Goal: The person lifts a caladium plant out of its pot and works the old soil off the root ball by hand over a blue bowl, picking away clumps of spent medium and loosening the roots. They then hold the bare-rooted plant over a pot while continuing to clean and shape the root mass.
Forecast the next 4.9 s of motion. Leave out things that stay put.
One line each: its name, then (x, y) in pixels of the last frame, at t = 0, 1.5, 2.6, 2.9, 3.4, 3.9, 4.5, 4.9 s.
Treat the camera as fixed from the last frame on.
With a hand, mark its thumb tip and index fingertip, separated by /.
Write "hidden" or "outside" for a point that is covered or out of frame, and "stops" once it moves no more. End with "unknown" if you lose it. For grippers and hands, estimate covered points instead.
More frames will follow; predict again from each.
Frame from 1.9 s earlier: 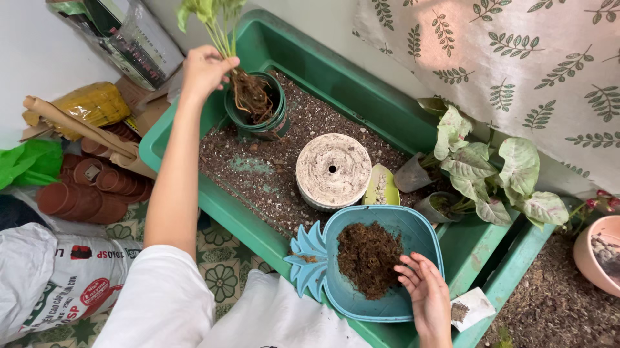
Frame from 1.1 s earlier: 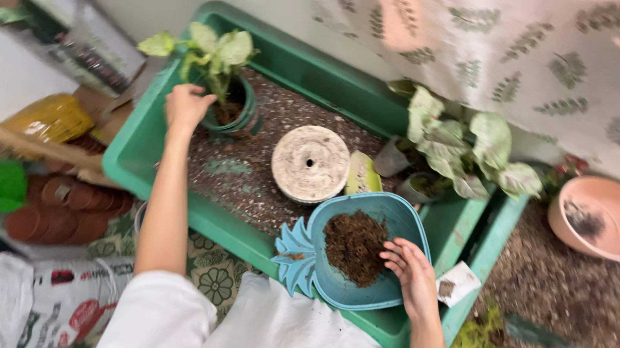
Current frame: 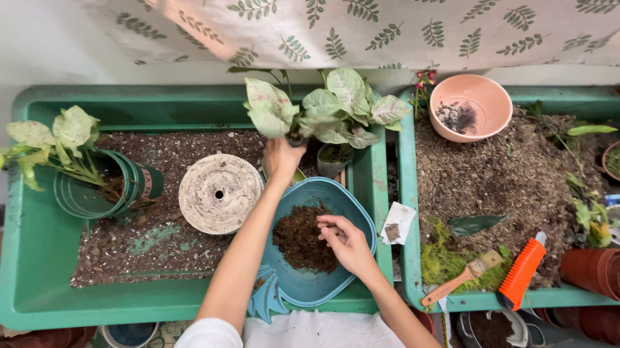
pink-speckled caladium with root ball: (277, 112) (228, 207) (235, 217) (233, 212) (244, 228) (261, 224) (237, 211) (232, 214)
clear plastic cup: (289, 150) (335, 226) (346, 232) (333, 237) (329, 254) (343, 256) (471, 205) (479, 213)
left hand: (310, 139)/(283, 115) (290, 203)/(302, 201) (302, 207)/(307, 213) (291, 203)/(298, 210) (286, 216)/(289, 230) (299, 216)/(299, 231) (265, 191)/(271, 208) (266, 194)/(274, 207)
right hand: (325, 231)/(319, 220) (341, 273)/(366, 208) (351, 270)/(373, 212) (328, 278)/(361, 219) (335, 282)/(357, 234) (348, 289)/(372, 240) (469, 222)/(511, 203) (490, 233)/(528, 213)

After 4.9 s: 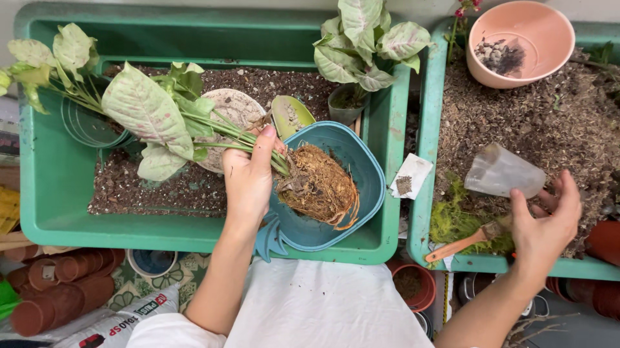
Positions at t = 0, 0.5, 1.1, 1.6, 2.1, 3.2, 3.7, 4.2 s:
pink-speckled caladium with root ball: (218, 135) (223, 135) (303, 115) (327, 96) (364, 101) (370, 113) (387, 98) (333, 97)
clear plastic cup: (504, 174) (480, 180) stops
left hand: (269, 132)/(277, 146) (278, 138)/(286, 149) (342, 211)/(325, 161) (327, 202)/(325, 163) (317, 176)/(324, 158) (288, 169)/(326, 160) (331, 190)/(330, 148) (287, 151)/(303, 136)
right hand: (513, 196)/(562, 177) (485, 198)/(494, 178) (350, 204)/(357, 176) (348, 205)/(361, 189) (346, 205)/(359, 168) (422, 196)/(391, 193) (356, 183)/(364, 157) (370, 175)/(373, 167)

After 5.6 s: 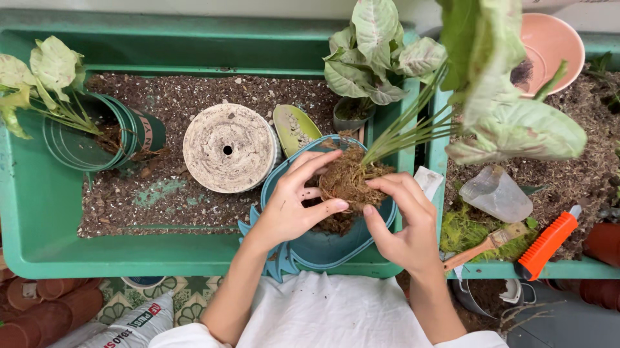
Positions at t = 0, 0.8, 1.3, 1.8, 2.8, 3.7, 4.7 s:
pink-speckled caladium with root ball: (426, 116) (413, 106) (390, 104) (406, 120) (403, 97) (276, 124) (326, 173)
left hand: (345, 209)/(341, 155) (343, 203)/(328, 161) (352, 209)/(321, 168) (359, 230)/(343, 175) (338, 199)/(313, 160) (271, 181)/(288, 147) (313, 208)/(306, 191)
right hand: (369, 206)/(373, 184) (345, 202)/(368, 194) (347, 210)/(361, 185) (357, 207)/(368, 188) (350, 221)/(369, 212) (353, 237)/(355, 214) (349, 196)/(348, 182)

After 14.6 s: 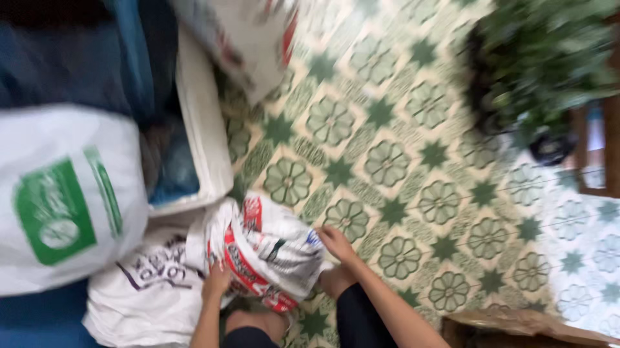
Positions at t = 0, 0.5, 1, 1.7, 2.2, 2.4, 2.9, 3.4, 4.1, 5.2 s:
crumpled white sack with red print: (263, 251) (276, 215) hidden hidden hidden hidden hidden hidden hidden hidden
left hand: (236, 251)/(222, 245) (301, 173)/(276, 168) outside outside unknown
right hand: (304, 223)/(301, 218) (558, 215)/(527, 217) outside outside unknown

